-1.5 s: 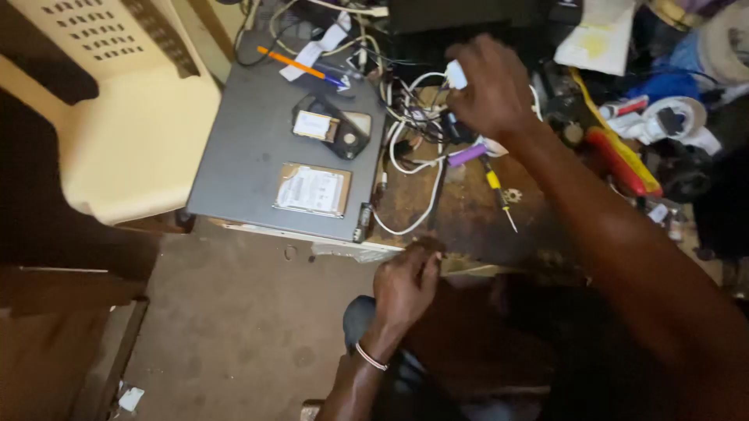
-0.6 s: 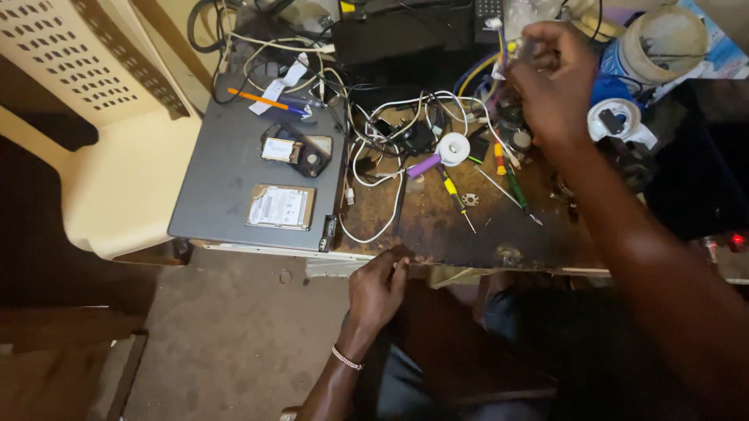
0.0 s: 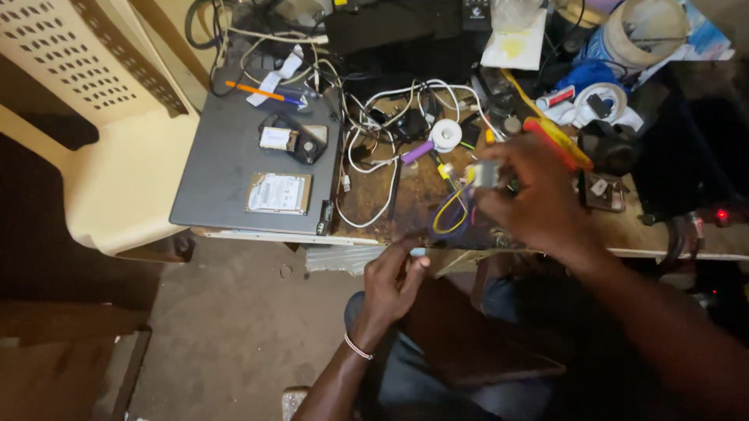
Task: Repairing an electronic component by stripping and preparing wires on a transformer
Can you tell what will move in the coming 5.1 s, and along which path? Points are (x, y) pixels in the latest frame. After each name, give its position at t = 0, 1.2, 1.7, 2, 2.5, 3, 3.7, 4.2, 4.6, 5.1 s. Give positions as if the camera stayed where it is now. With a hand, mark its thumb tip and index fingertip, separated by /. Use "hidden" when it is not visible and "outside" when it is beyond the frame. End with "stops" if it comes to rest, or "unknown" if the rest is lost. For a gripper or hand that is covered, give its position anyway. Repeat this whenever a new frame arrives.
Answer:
small transformer with colored wires: (488, 174) (439, 225) (439, 240) (436, 244) (440, 237) (435, 246) (438, 241) (445, 230) stops
left hand: (425, 259)/(424, 242) (370, 240)/(369, 243) (380, 244)/(386, 245) (378, 247)/(388, 248) (381, 251)/(393, 254) (379, 250)/(389, 247) (407, 262)/(405, 251) (416, 272)/(415, 254) (414, 276)/(420, 255) (382, 269)/(422, 249)
right hand: (479, 192)/(483, 150) (435, 240)/(436, 207) (434, 255)/(431, 219) (434, 258)/(433, 226) (439, 249)/(439, 219) (433, 259)/(432, 230) (434, 255)/(440, 226) (443, 245)/(448, 213) stops

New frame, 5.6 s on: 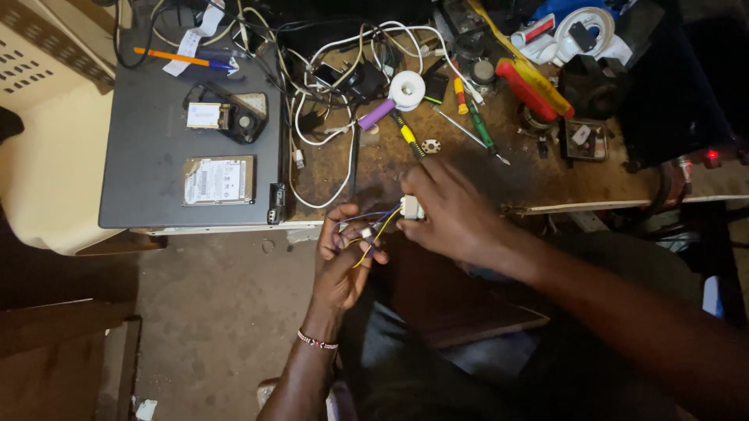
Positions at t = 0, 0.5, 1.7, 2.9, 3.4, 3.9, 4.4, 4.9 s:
small transformer with colored wires: (411, 207) (430, 192) (486, 135) (454, 131) (502, 81) (495, 113) (506, 108) (504, 124)
left hand: (368, 245)/(355, 210) (361, 248)/(362, 221) (363, 245)/(372, 221) (412, 248)/(414, 214) (374, 225)/(397, 206) (448, 264)/(456, 274) (431, 247)/(433, 275) (444, 253)/(447, 278)
right hand: (407, 225)/(411, 194) (424, 213)/(430, 177) (469, 154)/(488, 114) (451, 144)/(442, 112) (488, 100)/(499, 59) (507, 102)/(491, 70) (536, 79)/(498, 75) (557, 98)/(497, 98)

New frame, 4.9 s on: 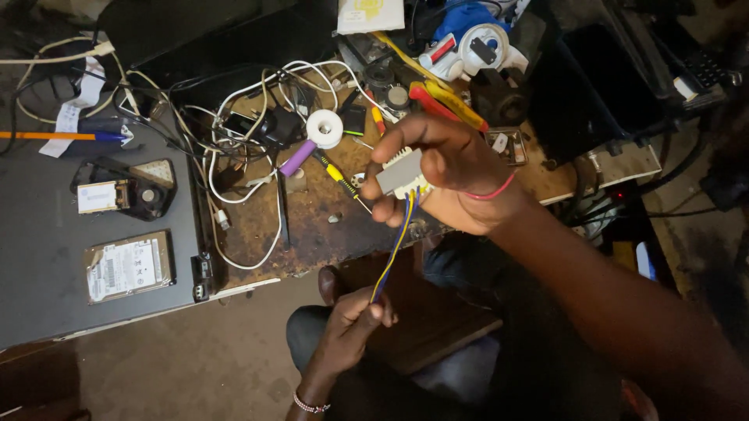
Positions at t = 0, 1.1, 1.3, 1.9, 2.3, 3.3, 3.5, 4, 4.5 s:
small transformer with colored wires: (403, 174) (371, 147) (355, 202) (307, 267) (302, 261) (295, 257) (301, 259) (294, 274) (293, 278)
left hand: (376, 307)/(390, 326) (393, 307)/(392, 330) (329, 286)/(371, 270) (295, 286)/(304, 252) (297, 281)/(298, 242) (295, 275)/(293, 249) (303, 276)/(291, 252) (289, 277)/(292, 251) (288, 274)/(292, 253)
right hand: (429, 166)/(381, 160) (383, 154)/(354, 134) (360, 212)/(335, 193) (305, 252)/(290, 225) (325, 249)/(322, 247) (331, 253)/(316, 237) (316, 274)/(318, 256) (311, 290)/(314, 294) (322, 293)/(320, 292)

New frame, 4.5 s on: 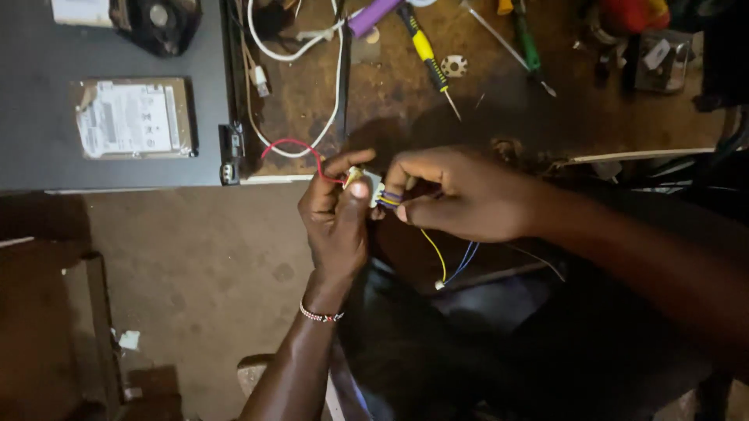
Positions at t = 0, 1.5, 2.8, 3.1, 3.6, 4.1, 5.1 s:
small transformer with colored wires: (365, 187) (375, 189) (382, 189) (381, 195) (379, 194) (377, 183) (374, 197)
left hand: (361, 180)/(365, 152) (369, 183)/(386, 153) (378, 186)/(394, 156) (374, 189)/(398, 158) (370, 190)/(394, 158) (373, 179)/(386, 149) (369, 177)/(382, 187)
right hand: (402, 214)/(398, 213) (394, 202)/(398, 215) (398, 196)/(392, 209) (393, 210)/(391, 222) (391, 212)/(382, 218) (389, 193)/(381, 196) (380, 194)/(364, 220)

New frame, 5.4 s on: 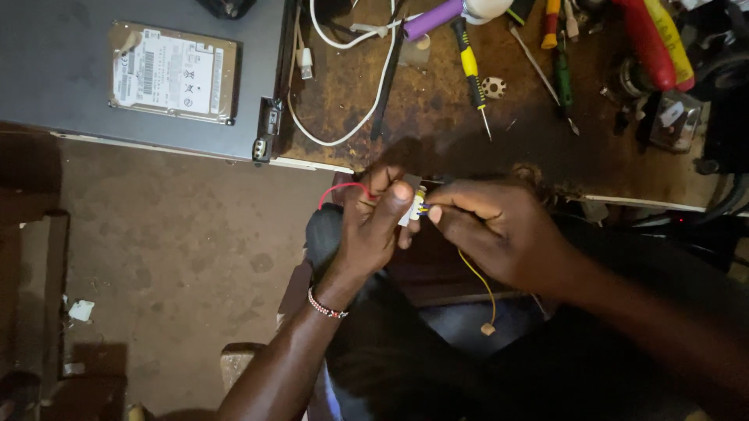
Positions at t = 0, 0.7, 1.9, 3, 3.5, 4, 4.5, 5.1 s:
small transformer with colored wires: (411, 201) (410, 201) (410, 199) (407, 202) (407, 203) (409, 202) (405, 201) (428, 190)
left hand: (405, 187)/(420, 176) (399, 188)/(415, 190) (400, 187)/(412, 181) (394, 190)/(421, 178) (401, 196)/(413, 187) (413, 191)/(415, 183) (397, 193)/(416, 178) (447, 208)/(409, 169)
right hand: (428, 203)/(406, 212) (430, 205)/(408, 213) (427, 203)/(416, 222) (419, 209)/(399, 227) (421, 210)/(405, 226) (422, 209)/(406, 225) (416, 212)/(403, 228) (447, 188)/(437, 196)

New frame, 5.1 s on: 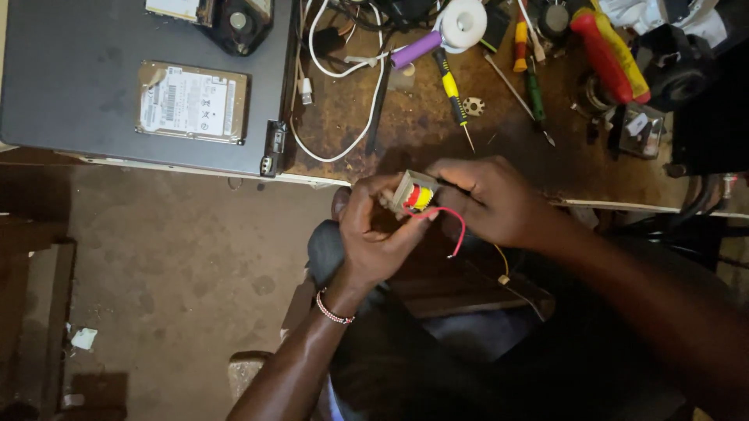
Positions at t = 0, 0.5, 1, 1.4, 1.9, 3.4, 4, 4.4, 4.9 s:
small transformer with colored wires: (415, 194) (405, 188) (387, 184) (386, 188) (417, 195) (341, 367) outside hidden (477, 238)
left hand: (433, 210)/(398, 176) (418, 199)/(394, 177) (362, 174)/(379, 175) (364, 194)/(382, 172) (408, 201)/(413, 191) (343, 377)/(348, 355) outside unknown
right hand: (432, 192)/(424, 199) (427, 198)/(427, 197) (432, 220)/(425, 225) (492, 212)/(479, 189) (513, 149)/(499, 128) (526, 85)/(543, 78) (646, 72)/(654, 62) (519, 123)/(514, 98) (537, 202)/(526, 172)

